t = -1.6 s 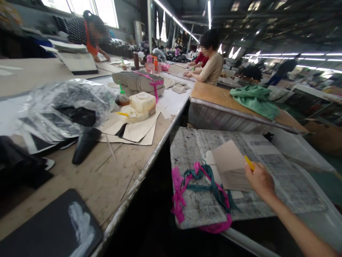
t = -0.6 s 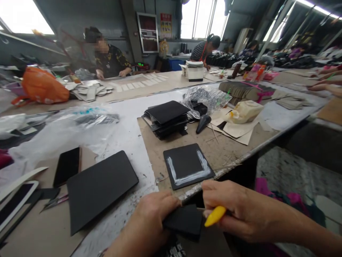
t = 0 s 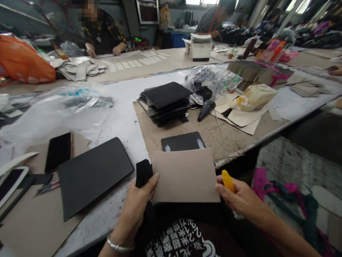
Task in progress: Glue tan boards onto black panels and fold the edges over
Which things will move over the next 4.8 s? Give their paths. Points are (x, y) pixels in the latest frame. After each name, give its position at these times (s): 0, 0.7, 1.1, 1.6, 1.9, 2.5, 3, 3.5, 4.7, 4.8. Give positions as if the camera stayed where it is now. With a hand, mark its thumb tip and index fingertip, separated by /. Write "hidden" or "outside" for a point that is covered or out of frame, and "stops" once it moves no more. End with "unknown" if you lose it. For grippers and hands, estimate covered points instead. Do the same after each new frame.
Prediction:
tan board: (184, 176) (187, 154) stops
yellow glue brush: (230, 188) (217, 155) (215, 156) stops
bundle of black strips: (144, 178) (163, 160) (159, 159) (160, 159) (161, 158) stops
left hand: (159, 174)/(153, 183) (170, 160)/(168, 169) (169, 159)/(169, 166) (168, 162)/(168, 164) (168, 162)/(168, 163) (171, 160)/(168, 163) (171, 161)/(168, 163) stops
right hand: (216, 184)/(211, 184) (206, 154)/(208, 159) (205, 156)/(206, 157) (205, 156)/(208, 160) stops

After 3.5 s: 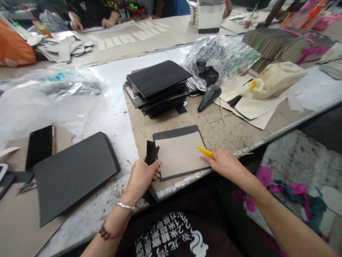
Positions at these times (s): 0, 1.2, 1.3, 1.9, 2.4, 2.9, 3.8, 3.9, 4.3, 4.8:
bundle of black strips: (151, 157) (152, 156) (153, 156) (152, 157) (153, 156) (154, 156) (153, 156) (153, 156) (157, 157) (166, 189)
left hand: (160, 161)/(158, 163) (159, 160)/(159, 162) (159, 161)/(158, 162) (159, 161)/(158, 163) (159, 161)/(158, 162) (159, 160)/(159, 161) (159, 161)/(159, 161) (159, 162)/(158, 161) (159, 162)/(160, 162) (147, 189)/(164, 172)

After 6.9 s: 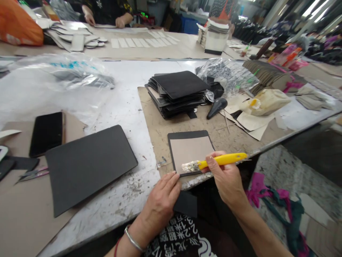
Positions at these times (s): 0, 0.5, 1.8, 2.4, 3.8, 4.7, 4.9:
yellow glue brush: (215, 161) (226, 165) (212, 170) (244, 168) (216, 187) (227, 168) (224, 164)
bundle of black strips: (183, 204) (183, 200) (183, 201) (183, 200) (192, 202) (175, 163) (177, 162)
left hand: (169, 194)/(182, 183) (164, 197)/(181, 182) (164, 196)/(181, 181) (164, 197)/(181, 182) (210, 203)/(209, 216) (181, 168)/(178, 170) (180, 166)/(178, 168)
right hand: (207, 157)/(208, 159) (215, 160)/(215, 163) (203, 165)/(202, 168) (236, 162)/(236, 164) (201, 186)/(202, 194) (218, 165)/(220, 171) (215, 164)/(220, 168)

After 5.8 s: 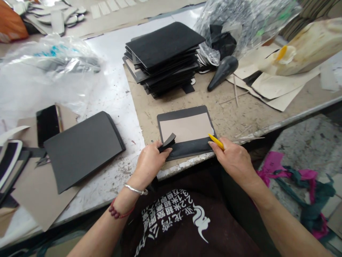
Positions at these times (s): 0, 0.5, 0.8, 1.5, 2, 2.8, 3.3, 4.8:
yellow glue brush: (220, 143) (218, 143) (218, 143) (218, 143) (218, 143) (231, 139) (196, 146) (225, 140)
bundle of black strips: (166, 143) (167, 143) (167, 143) (167, 144) (167, 144) (164, 156) (178, 173) (180, 173)
left hand: (170, 149)/(167, 151) (169, 149)/(166, 151) (169, 149)/(166, 150) (169, 149)/(166, 151) (168, 149)/(166, 150) (154, 162)/(163, 151) (161, 171)/(177, 155) (161, 170)/(179, 156)
right hand: (212, 144)/(218, 149) (212, 145)/(218, 149) (212, 145)/(218, 148) (213, 144)/(218, 148) (212, 144)/(218, 149) (222, 140)/(230, 147) (196, 145)/(194, 146) (221, 138)/(212, 129)

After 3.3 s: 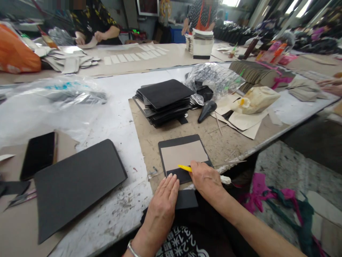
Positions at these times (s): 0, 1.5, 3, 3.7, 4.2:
tan board: (184, 157) (184, 157) (185, 158) (190, 156) (181, 149)
black panel: (184, 159) (184, 159) (186, 161) (191, 160) (181, 152)
yellow glue brush: (195, 171) (218, 164) (227, 168) (240, 174) (228, 174)
bundle of black strips: (182, 200) (184, 200) (185, 198) (145, 187) (139, 177)
single black strip: (187, 173) (191, 172) (191, 174) (194, 179) (183, 171)
left hand: (165, 200)/(180, 181) (165, 198)/(182, 181) (166, 191)/(180, 184) (157, 179)/(158, 182) (158, 174)/(150, 183)
right hand: (195, 170)/(194, 171) (215, 163)/(206, 155) (211, 163)/(213, 166) (219, 165)/(225, 166) (209, 162)/(215, 167)

